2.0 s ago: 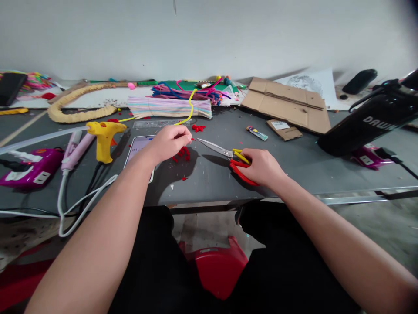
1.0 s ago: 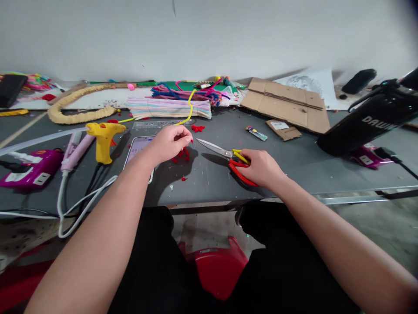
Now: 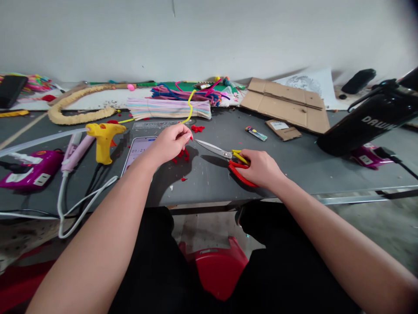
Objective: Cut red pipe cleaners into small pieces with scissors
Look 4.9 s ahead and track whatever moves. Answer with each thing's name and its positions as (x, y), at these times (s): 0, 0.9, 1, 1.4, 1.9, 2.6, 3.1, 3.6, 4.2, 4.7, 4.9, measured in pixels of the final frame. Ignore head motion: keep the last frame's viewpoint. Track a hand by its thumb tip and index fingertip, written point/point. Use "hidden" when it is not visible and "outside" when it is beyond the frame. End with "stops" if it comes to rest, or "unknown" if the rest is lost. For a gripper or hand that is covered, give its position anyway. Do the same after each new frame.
left hand: (191, 136)/(189, 140) (197, 131)/(195, 134) (196, 131)/(195, 134) (197, 132)/(195, 134) stops

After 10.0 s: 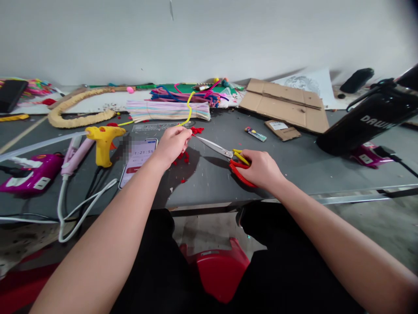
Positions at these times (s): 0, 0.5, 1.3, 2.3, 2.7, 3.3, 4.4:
short red pipe cleaner piece: (193, 135) (193, 137) (194, 138) (193, 140) (193, 140) (193, 140) (183, 134)
left hand: (193, 133)/(187, 140) (191, 137)/(184, 143) (193, 138)/(183, 143) (193, 140)/(185, 143) (194, 141)/(185, 143) (193, 140)/(185, 143) (184, 138)/(177, 139)
right hand: (234, 166)/(247, 167) (233, 166)/(244, 168) (234, 166)/(241, 167) (233, 166)/(239, 164) (234, 167)/(237, 163) (235, 166)/(241, 169) (236, 162)/(249, 165)

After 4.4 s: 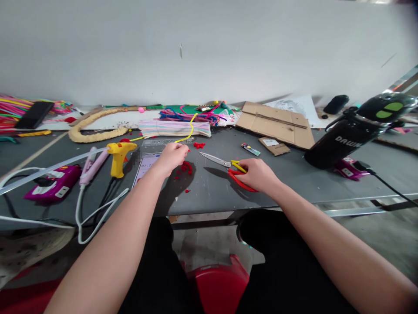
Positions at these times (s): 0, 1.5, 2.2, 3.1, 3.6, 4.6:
scissors with red and yellow handles: (229, 165) (219, 168) (219, 168) (219, 168) (219, 168) (224, 168)
short red pipe cleaner piece: (189, 150) (207, 151) (205, 153) (205, 153) (207, 155) (194, 147)
left hand: (189, 153)/(184, 154) (206, 146)/(203, 158) (205, 150)/(202, 159) (206, 150)/(201, 161) (205, 151)/(205, 158) (193, 147)/(192, 153)
right hand: (234, 174)/(245, 177) (212, 151)/(210, 155) (209, 152)/(209, 159) (209, 155)/(206, 159) (215, 158)/(212, 161) (235, 180)/(237, 173)

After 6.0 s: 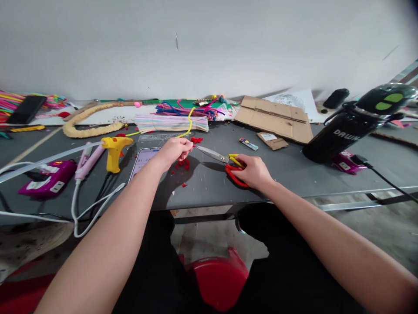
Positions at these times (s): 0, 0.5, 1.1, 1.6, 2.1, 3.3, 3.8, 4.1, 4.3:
short red pipe cleaner piece: (193, 146) (194, 146) (194, 148) (194, 148) (194, 148) (194, 149) (192, 145) (179, 149) (172, 154)
left hand: (194, 148)/(189, 152) (194, 148)/(190, 152) (193, 148)/(191, 152) (193, 148)/(191, 152) (194, 148)/(191, 152) (194, 148)/(192, 152) (193, 148)/(189, 152) (184, 144)/(182, 147) (172, 145)/(171, 148)

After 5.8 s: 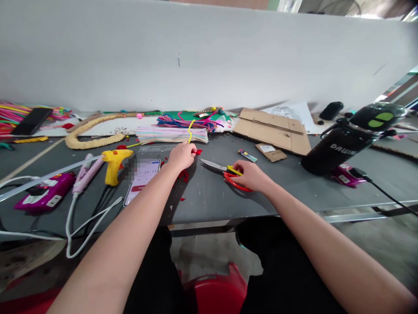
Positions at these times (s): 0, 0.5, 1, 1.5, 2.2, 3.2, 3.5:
short red pipe cleaner piece: (197, 153) (188, 151) (190, 153) (189, 155) (192, 161) stops
left hand: (193, 154)/(195, 154) (185, 153)/(188, 151) (188, 154)/(190, 153) (188, 156)/(189, 159) (187, 163)/(189, 165) (190, 163)/(192, 164) (191, 162)/(192, 165)

